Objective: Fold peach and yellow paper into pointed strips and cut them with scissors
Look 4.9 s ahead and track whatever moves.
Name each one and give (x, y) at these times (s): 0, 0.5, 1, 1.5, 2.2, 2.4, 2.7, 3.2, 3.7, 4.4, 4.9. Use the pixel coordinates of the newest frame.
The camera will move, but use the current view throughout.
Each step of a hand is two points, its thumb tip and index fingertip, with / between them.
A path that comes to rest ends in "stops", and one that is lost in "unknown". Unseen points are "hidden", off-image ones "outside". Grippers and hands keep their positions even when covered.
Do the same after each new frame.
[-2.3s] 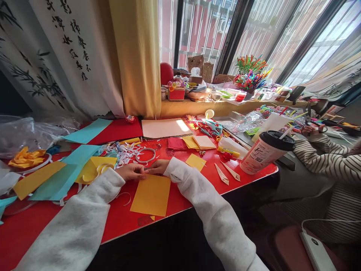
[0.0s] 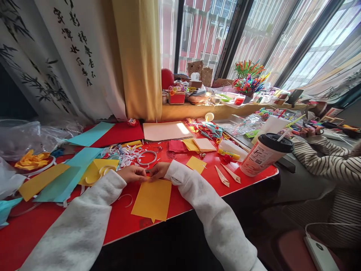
large yellow paper sheet: (152, 199) (151, 199) (149, 201) (148, 195) (146, 191) (146, 190) (147, 185) (147, 182) (147, 183) (147, 181) (148, 179)
left hand: (149, 179)/(144, 180) (147, 180)/(144, 182) (147, 184)/(141, 181) (148, 176)/(145, 180) (147, 173)/(144, 178) (147, 173)/(144, 175) (147, 169)/(147, 171) (148, 167)/(147, 169) stops
right hand: (147, 184)/(153, 181) (147, 184)/(151, 182) (143, 180)/(150, 180) (146, 174)/(148, 176) (147, 172)/(147, 172) (147, 171)/(147, 171) (148, 167)/(147, 167) (148, 166)/(149, 165) (149, 167)/(149, 168) (149, 166)/(149, 166) (149, 164)/(149, 165)

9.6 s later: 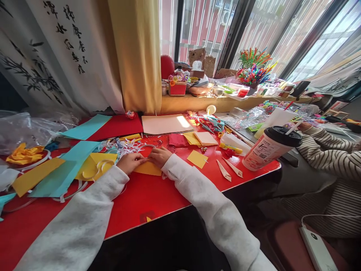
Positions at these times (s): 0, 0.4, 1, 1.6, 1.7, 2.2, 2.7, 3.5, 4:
large yellow paper sheet: (148, 168) (147, 165) (147, 163) (149, 165) (150, 164) (150, 163) (149, 162) (149, 161) (147, 160)

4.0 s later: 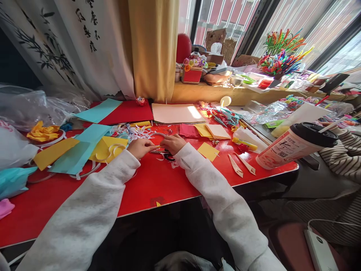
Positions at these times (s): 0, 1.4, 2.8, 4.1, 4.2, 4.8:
large yellow paper sheet: (158, 148) (157, 137) (161, 143) (158, 156) (159, 157) (161, 160)
left hand: (159, 147)/(155, 149) (158, 139)/(154, 135) (158, 140)/(155, 140) (158, 138)/(155, 140) (158, 139)/(156, 142) (161, 142)/(158, 143)
right hand: (161, 146)/(161, 146) (159, 140)/(165, 139) (161, 139)/(163, 136) (160, 139)/(161, 142) stops

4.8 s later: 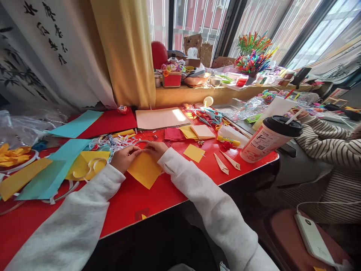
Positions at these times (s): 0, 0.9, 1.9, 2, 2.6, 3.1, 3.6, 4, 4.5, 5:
large yellow paper sheet: (146, 169) (148, 166) (149, 167) (148, 162) stops
left hand: (143, 151)/(141, 152) (143, 152)/(143, 152) (144, 154)/(144, 156) (143, 155)/(143, 156) (143, 154)/(143, 155) (143, 155)/(143, 158) stops
right hand: (143, 150)/(144, 151) (146, 149)/(147, 150) (146, 153)/(147, 152) (146, 152)/(147, 152) (145, 153)/(146, 154) (144, 153)/(146, 153) (144, 155)/(146, 154) stops

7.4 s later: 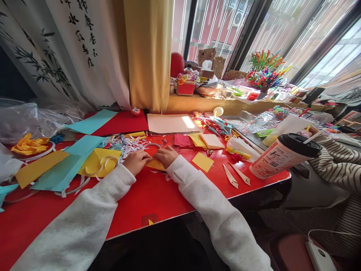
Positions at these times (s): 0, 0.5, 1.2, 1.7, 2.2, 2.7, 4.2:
large yellow paper sheet: (155, 164) (155, 161) (154, 160) (153, 159) (155, 160) (157, 160) (153, 155)
left hand: (151, 159)/(151, 160) (153, 155)/(151, 157) (151, 155)/(149, 156) (150, 155)/(147, 158) (154, 155)/(149, 158) (152, 153)/(154, 148) (148, 150)/(146, 149)
right hand: (154, 158)/(153, 158) (154, 156)/(156, 157) (152, 156)/(155, 152) (155, 154)/(157, 154) (159, 152)/(154, 152) (156, 150)/(156, 148) (154, 153)/(154, 146)

